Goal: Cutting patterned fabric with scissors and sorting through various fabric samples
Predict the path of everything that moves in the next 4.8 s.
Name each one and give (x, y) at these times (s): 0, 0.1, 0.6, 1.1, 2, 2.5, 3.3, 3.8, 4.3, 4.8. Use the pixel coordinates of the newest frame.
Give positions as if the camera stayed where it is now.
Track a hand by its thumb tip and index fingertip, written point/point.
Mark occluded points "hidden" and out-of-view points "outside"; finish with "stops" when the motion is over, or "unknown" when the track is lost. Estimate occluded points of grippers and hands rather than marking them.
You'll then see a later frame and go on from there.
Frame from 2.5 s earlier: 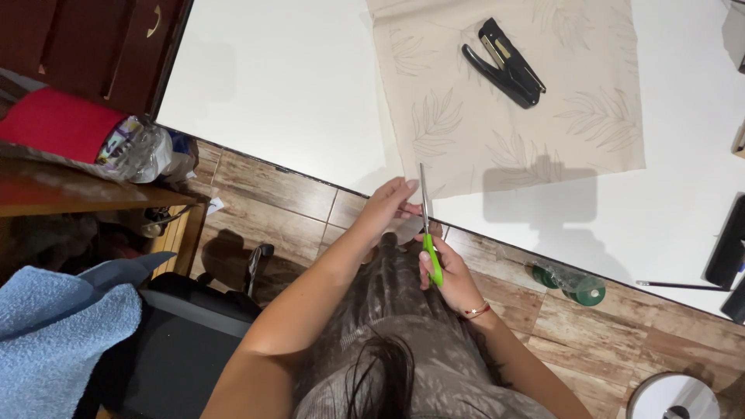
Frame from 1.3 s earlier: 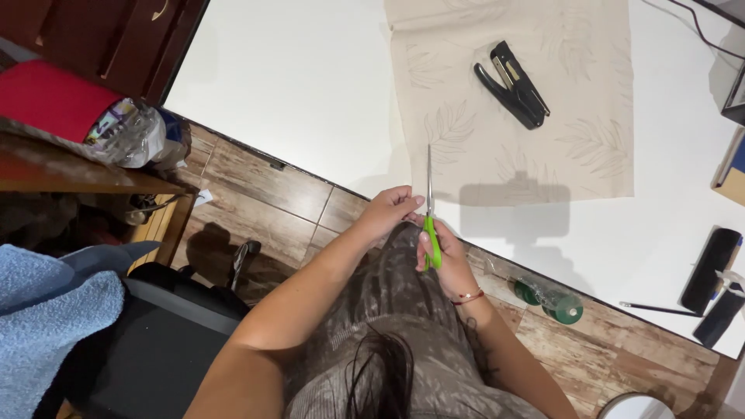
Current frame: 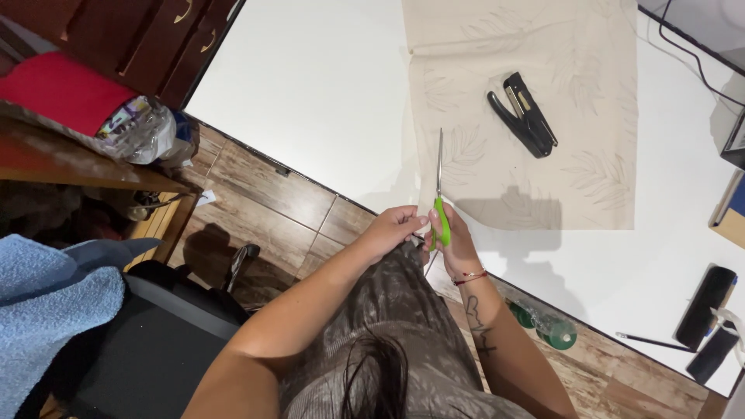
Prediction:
green-handled scissors: (439, 197) (438, 197) (441, 187) (440, 179) (441, 162) (443, 138) (445, 122) (442, 127) (496, 212) (522, 252)
beige leaf-patterned fabric: (524, 99) (523, 98) (525, 96) (522, 82) (522, 79) (525, 75) (528, 75) (528, 74) (534, 73) (542, 104)
left hand: (423, 221)/(419, 229) (423, 221)/(419, 229) (423, 224)/(419, 231) (421, 227)/(418, 235) (419, 231)/(414, 240) (418, 233)/(414, 242) (421, 237)/(417, 244) (420, 241)/(417, 249) (353, 191)/(358, 189) (391, 242)/(385, 262)
right hand: (431, 205)/(427, 205) (430, 209)/(426, 209) (433, 197)/(429, 195) (434, 193)/(428, 196) (434, 173)/(428, 177) (437, 150)/(431, 157) (437, 130)/(432, 135) (432, 137)/(432, 154) (502, 230)/(499, 199) (525, 269)/(523, 247)

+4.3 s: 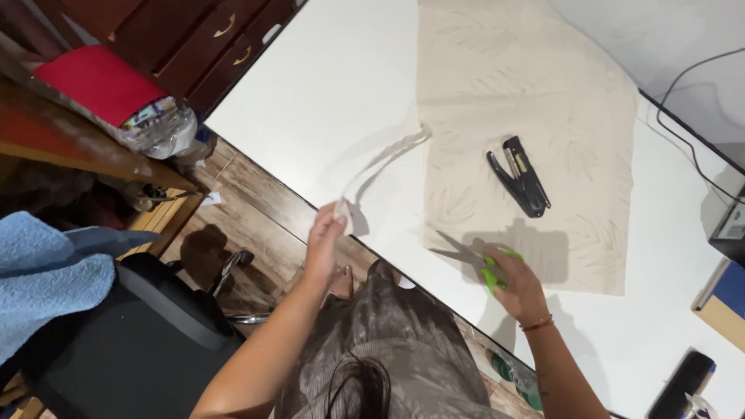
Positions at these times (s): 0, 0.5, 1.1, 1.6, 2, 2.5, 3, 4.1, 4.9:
green-handled scissors: (480, 260) (501, 302) (524, 205) (509, 138) (466, 239) (442, 198) (441, 196) (440, 194) (437, 177)
beige leaf-patterned fabric: (526, 137) (532, 166) (528, 169) (529, 166) (530, 162) (529, 163) (530, 165) (529, 162) (529, 156)
black stapler: (519, 180) (519, 180) (518, 214) (500, 148) (503, 155) stops
left hand: (344, 218)/(350, 217) (373, 273)/(363, 291) (434, 181)/(414, 167) (421, 192)/(400, 165) (426, 184)/(410, 196) (428, 188)/(426, 199) (427, 188)/(427, 196) stops
right hand: (483, 278)/(484, 247) (502, 320)/(503, 297) (512, 236)/(537, 197) (494, 170)/(522, 133) (470, 254)/(454, 254) (439, 211)/(428, 215) (438, 207)/(430, 217) (432, 207)/(429, 214) (431, 188)/(427, 193)

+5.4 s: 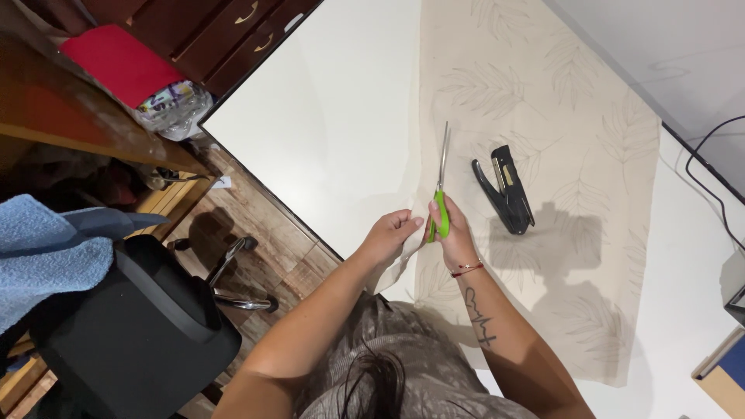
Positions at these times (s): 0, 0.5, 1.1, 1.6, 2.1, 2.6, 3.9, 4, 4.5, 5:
green-handled scissors: (440, 190) (437, 191) (440, 169) (439, 169) (440, 154) (437, 155) (438, 135) (439, 132) (442, 112) (439, 114)
beige leaf-patterned fabric: (533, 203) (534, 202) (535, 199) (536, 198) (535, 196) (533, 196) (529, 188) (530, 188) (533, 183) (532, 181)
left hand: (418, 219)/(417, 226) (412, 222)/(412, 230) (410, 222)/(410, 229) (407, 224)/(408, 231) (407, 226)/(409, 233) (408, 226)/(409, 232) (409, 230)/(413, 235) (408, 230)/(412, 235) (403, 231)/(406, 235) (400, 235)/(403, 239)
right hand: (433, 200)/(427, 203) (428, 203)/(425, 211) (431, 179)/(428, 190) (430, 179)/(427, 188) (433, 161)/(428, 170) (428, 163)/(425, 175) (428, 146)/(426, 155) (428, 144)/(425, 152) (435, 120)/(433, 135) (429, 123)/(429, 139)

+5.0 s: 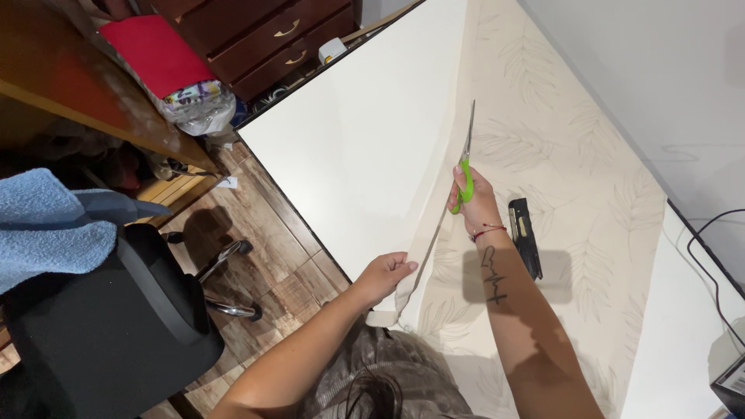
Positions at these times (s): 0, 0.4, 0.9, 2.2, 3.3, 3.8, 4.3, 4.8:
green-handled scissors: (466, 158) (480, 218) (529, 250) (558, 236) (469, 302) (459, 261) stops
beige leaf-patterned fabric: (545, 235) (545, 228) (553, 252) (553, 308) (553, 284) (553, 283) (554, 281) (553, 276)
black stapler: (523, 239) (523, 239) (517, 237) (542, 226) (535, 190) stops
left hand: (409, 266)/(411, 271) (381, 232)/(386, 241) (356, 225)/(361, 237) (460, 289)/(430, 287) (444, 236)/(442, 245) (447, 245)/(441, 252) stops
right hand: (455, 165)/(452, 180) (464, 242)/(485, 217) (503, 261)/(538, 246) (525, 247)/(565, 236) (474, 319)/(455, 317) (454, 275)/(443, 268) (453, 269)/(443, 270) (447, 271)/(442, 270)

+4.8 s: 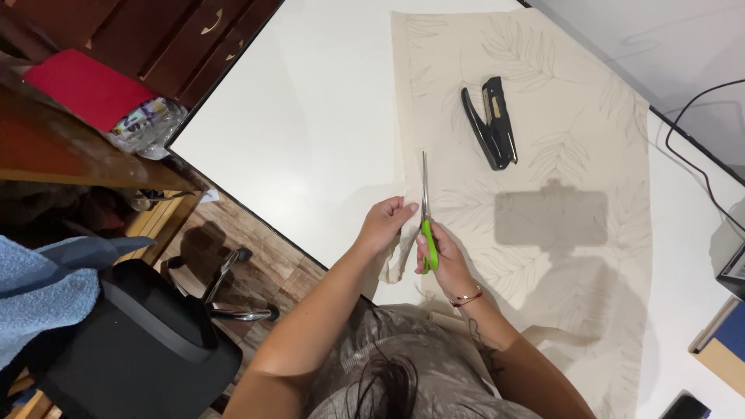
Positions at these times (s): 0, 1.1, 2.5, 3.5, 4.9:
green-handled scissors: (426, 216) (426, 188) (425, 168) (427, 139) (429, 136)
beige leaf-patterned fabric: (527, 212) (524, 209) (527, 207) (528, 199) (532, 181)
left hand: (416, 207)/(413, 215) (412, 211)/(411, 219) (409, 215)/(408, 222) (408, 215)/(407, 221) (410, 70)/(411, 86)
right hand: (417, 234)/(415, 234) (421, 200)/(416, 199) (421, 180)/(417, 193) (422, 149)/(418, 161) (421, 148)/(418, 143)

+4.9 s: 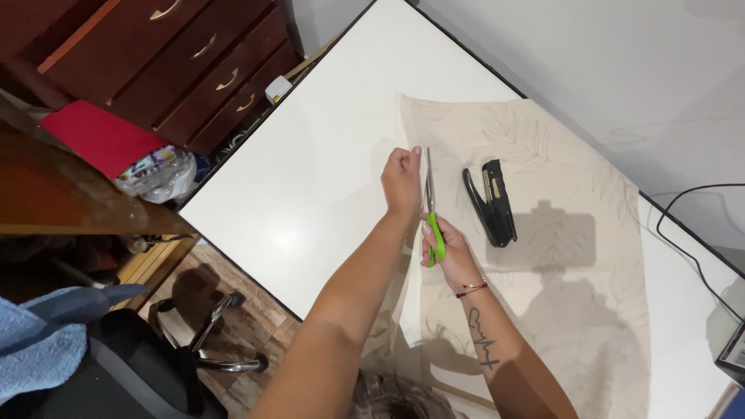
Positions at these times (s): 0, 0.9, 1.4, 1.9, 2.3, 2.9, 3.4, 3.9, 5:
green-handled scissors: (432, 211) (427, 195) (426, 179) (424, 174) (424, 176) (429, 171) (425, 158) (424, 149) (424, 127)
beige leaf-patterned fabric: (532, 262) (533, 258) (534, 257) (534, 255) (536, 252) (533, 244) (532, 240) stops
left hand: (415, 148)/(415, 162) (407, 152)/(408, 161) (409, 154)/(410, 165) (408, 155)/(410, 165) (408, 156)/(409, 168) (418, 123)/(410, 96) stops
right hand: (424, 223)/(420, 216) (420, 208)/(416, 205) (418, 191)/(413, 197) (417, 186)/(416, 197) (416, 189)/(413, 194) (421, 185)/(417, 180) (420, 172)/(415, 167) (420, 161)/(413, 159) (416, 136)/(411, 140)

